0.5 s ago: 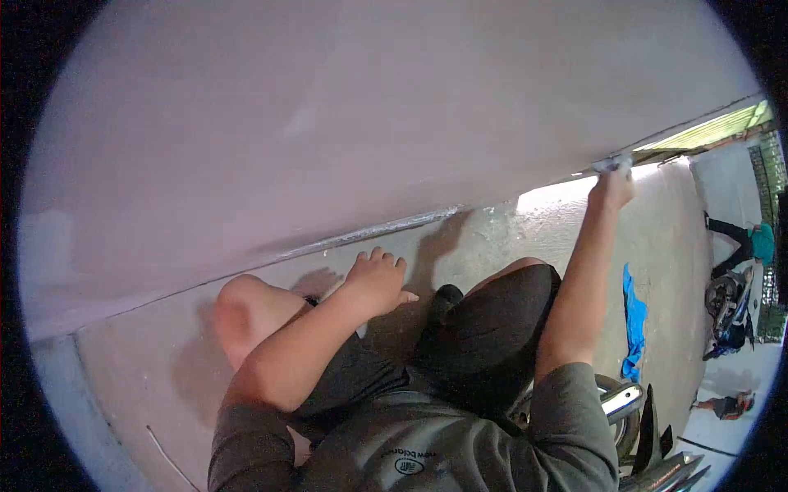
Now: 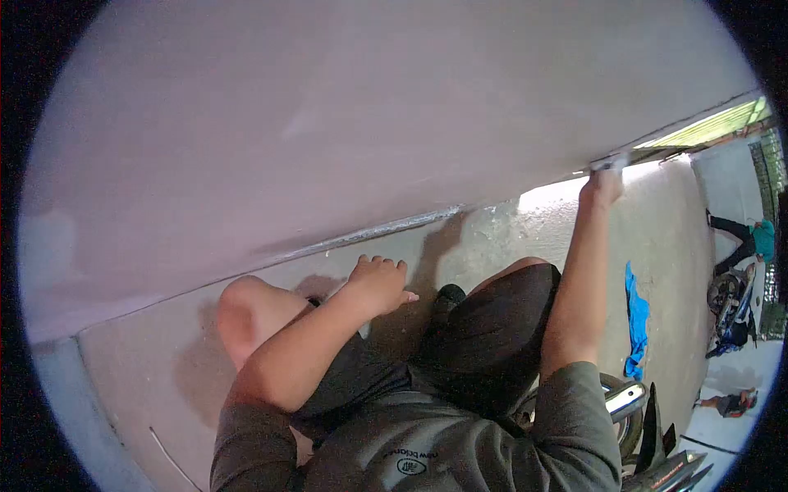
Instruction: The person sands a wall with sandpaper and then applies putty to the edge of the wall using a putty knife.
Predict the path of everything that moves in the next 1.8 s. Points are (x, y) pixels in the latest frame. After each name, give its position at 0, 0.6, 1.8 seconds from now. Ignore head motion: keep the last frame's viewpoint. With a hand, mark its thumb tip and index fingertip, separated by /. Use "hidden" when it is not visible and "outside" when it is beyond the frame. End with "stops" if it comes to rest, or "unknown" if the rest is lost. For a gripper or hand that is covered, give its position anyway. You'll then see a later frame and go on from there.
right hand: (621, 155)/(613, 149) (618, 153)/(615, 144) (602, 156)/(599, 150)

